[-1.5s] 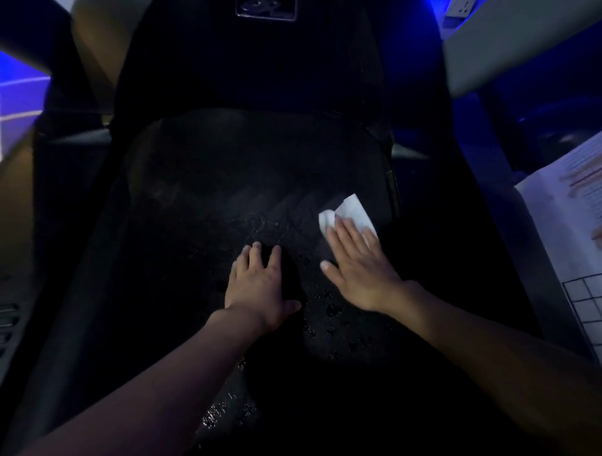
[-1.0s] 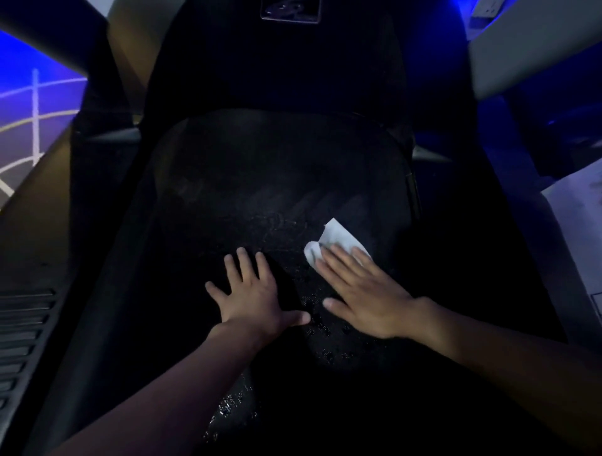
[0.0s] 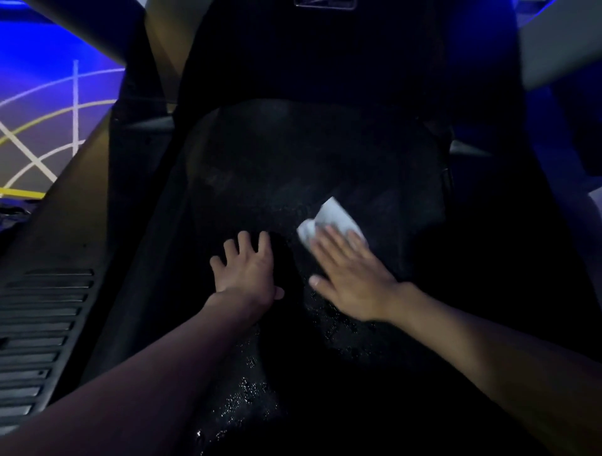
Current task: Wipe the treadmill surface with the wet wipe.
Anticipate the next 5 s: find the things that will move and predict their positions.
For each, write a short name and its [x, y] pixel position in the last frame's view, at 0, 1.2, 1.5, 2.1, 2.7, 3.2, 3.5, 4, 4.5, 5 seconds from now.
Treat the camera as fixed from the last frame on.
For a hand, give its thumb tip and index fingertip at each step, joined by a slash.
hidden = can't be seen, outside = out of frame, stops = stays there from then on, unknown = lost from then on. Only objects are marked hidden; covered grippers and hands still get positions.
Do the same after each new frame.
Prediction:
white wet wipe: [329, 225] [279, 223] [263, 226] [239, 215] [218, 198] [173, 207] [167, 211] [251, 211] [341, 223] [427, 254]
left hand: [282, 291]/[264, 231] [229, 283]/[199, 231] [228, 283]/[194, 242] [211, 276]/[182, 245] [193, 278]/[179, 255] [165, 292]/[180, 252] [170, 292]/[181, 258] [249, 284]/[210, 234] [277, 306]/[281, 241] [308, 310]/[324, 249]
right hand: [311, 275]/[313, 233] [280, 264]/[270, 227] [262, 275]/[251, 238] [226, 267]/[224, 228] [200, 240]/[201, 207] [172, 238]/[166, 213] [166, 248]/[163, 224] [241, 261]/[242, 221] [330, 269]/[330, 229] [383, 283]/[410, 249]

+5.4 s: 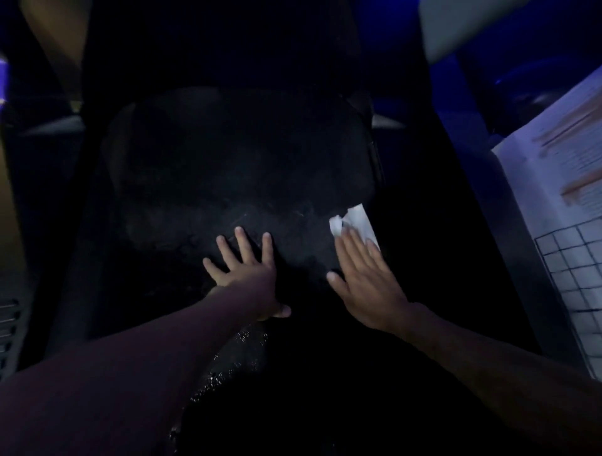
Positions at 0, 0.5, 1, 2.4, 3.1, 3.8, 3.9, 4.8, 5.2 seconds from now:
white wet wipe: [354, 228] [369, 236] [340, 267] [330, 267] [306, 274] [270, 267] [256, 278] [212, 292] [210, 268]
left hand: [290, 311]/[265, 232] [284, 312]/[264, 237] [304, 330]/[280, 271] [296, 391]/[272, 314] [258, 390]/[223, 311] [225, 371]/[169, 307] [225, 374]/[171, 312] [175, 361]/[135, 312] [170, 352]/[103, 307]
right hand: [334, 270]/[346, 232] [346, 271]/[358, 234] [325, 320]/[330, 270] [307, 306]/[320, 266] [295, 319]/[295, 270] [258, 313]/[260, 265] [241, 329]/[242, 278] [212, 337]/[203, 290] [205, 313]/[202, 267]

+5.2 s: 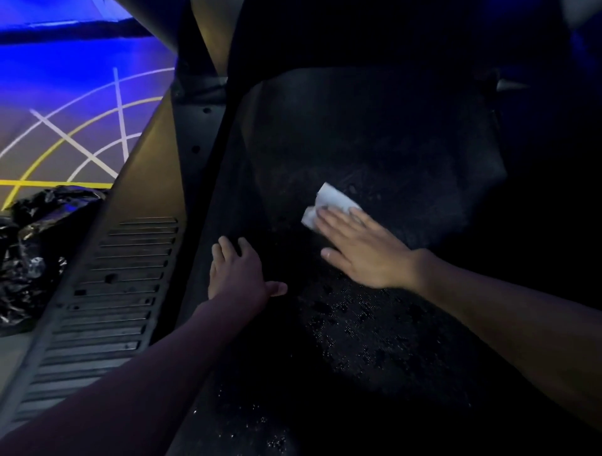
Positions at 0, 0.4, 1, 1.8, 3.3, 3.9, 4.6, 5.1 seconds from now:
white wet wipe: [329, 208] [314, 202] [282, 199] [216, 222] [258, 254] [286, 259] [322, 266] [370, 246]
left hand: [285, 283]/[234, 235] [283, 285]/[229, 238] [273, 287]/[213, 252] [254, 307]/[225, 278] [262, 307]/[229, 280] [304, 328]/[238, 275] [310, 334]/[268, 277] [342, 337]/[287, 274]
right hand: [323, 247]/[318, 209] [299, 243]/[300, 205] [272, 239]/[271, 201] [217, 260]/[205, 231] [265, 304]/[248, 267] [293, 313]/[277, 269] [335, 319]/[315, 275] [366, 301]/[356, 256]

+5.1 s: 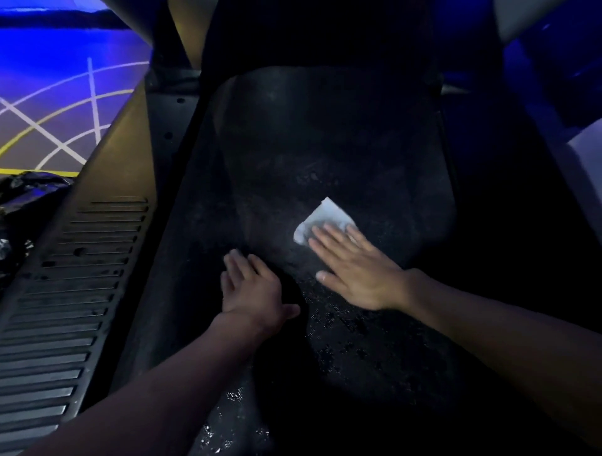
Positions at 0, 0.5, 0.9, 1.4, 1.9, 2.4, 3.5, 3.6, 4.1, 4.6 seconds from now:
white wet wipe: [323, 223] [351, 244] [392, 215] [419, 239] [438, 252] [418, 289] [386, 295] [400, 269] [354, 293] [351, 262]
left hand: [298, 305]/[250, 250] [342, 317]/[297, 249] [336, 316]/[326, 254] [371, 339]/[344, 258] [370, 335]/[352, 271] [392, 364]/[359, 297] [351, 368]/[329, 291] [343, 365]/[317, 289] [325, 356]/[282, 288] [304, 354]/[265, 293]
right hand: [318, 271]/[312, 233] [362, 285]/[348, 248] [387, 255]/[382, 223] [400, 284]/[403, 246] [420, 290]/[426, 251] [403, 344]/[406, 292] [385, 354]/[378, 302] [387, 319]/[390, 272] [354, 361]/[345, 306] [339, 313]/[340, 267]

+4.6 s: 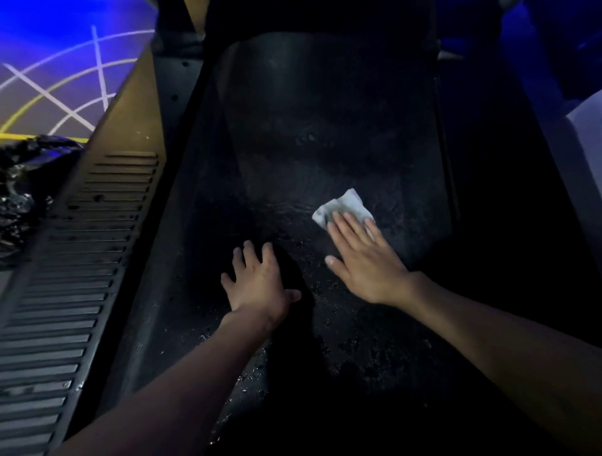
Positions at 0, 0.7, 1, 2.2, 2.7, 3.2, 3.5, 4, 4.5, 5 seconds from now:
white wet wipe: [342, 212] [300, 217] [290, 215] [225, 207] [205, 193] [190, 204] [189, 206] [178, 227] [163, 242] [192, 224]
left hand: [298, 291]/[264, 238] [253, 287]/[221, 241] [244, 286]/[205, 256] [221, 282]/[188, 246] [207, 313]/[162, 252] [207, 321]/[192, 267] [213, 327]/[183, 250] [206, 327]/[185, 260] [201, 336]/[196, 285] [207, 327]/[187, 265]
right hand: [329, 254]/[333, 218] [295, 268]/[289, 230] [283, 266]/[279, 228] [222, 256]/[218, 221] [193, 235]/[196, 202] [181, 252]/[174, 222] [185, 241]/[187, 212] [175, 251]/[174, 222] [166, 272]/[154, 248] [192, 258]/[185, 232]

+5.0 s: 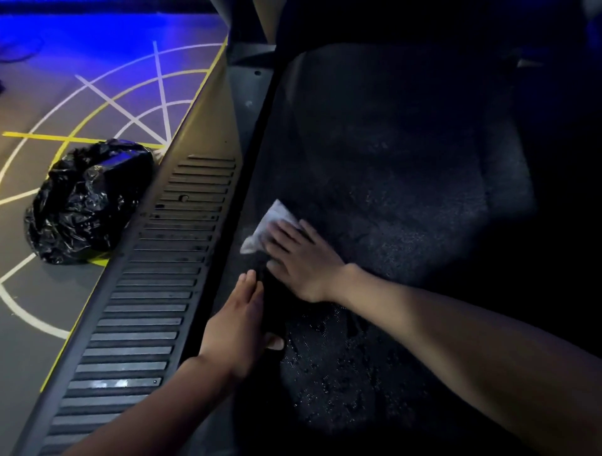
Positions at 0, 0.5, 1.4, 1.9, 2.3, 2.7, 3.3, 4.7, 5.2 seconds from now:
white wet wipe: [271, 228] [271, 256] [323, 241] [339, 262] [354, 269] [387, 258] [430, 286] [519, 298] [498, 305]
left hand: [285, 333]/[264, 268] [283, 335]/[267, 277] [320, 340]/[276, 266] [317, 343]/[279, 266] [314, 345]/[316, 257] [375, 343]/[339, 252] [376, 332]/[378, 261] [460, 397]/[426, 289] [457, 399]/[428, 297]
right hand: [271, 262]/[262, 235] [273, 297]/[261, 260] [323, 275]/[314, 238] [335, 318]/[324, 270] [361, 310]/[350, 265] [391, 291]/[378, 253] [434, 332]/[418, 285] [508, 337]/[503, 295] [480, 349]/[484, 298]

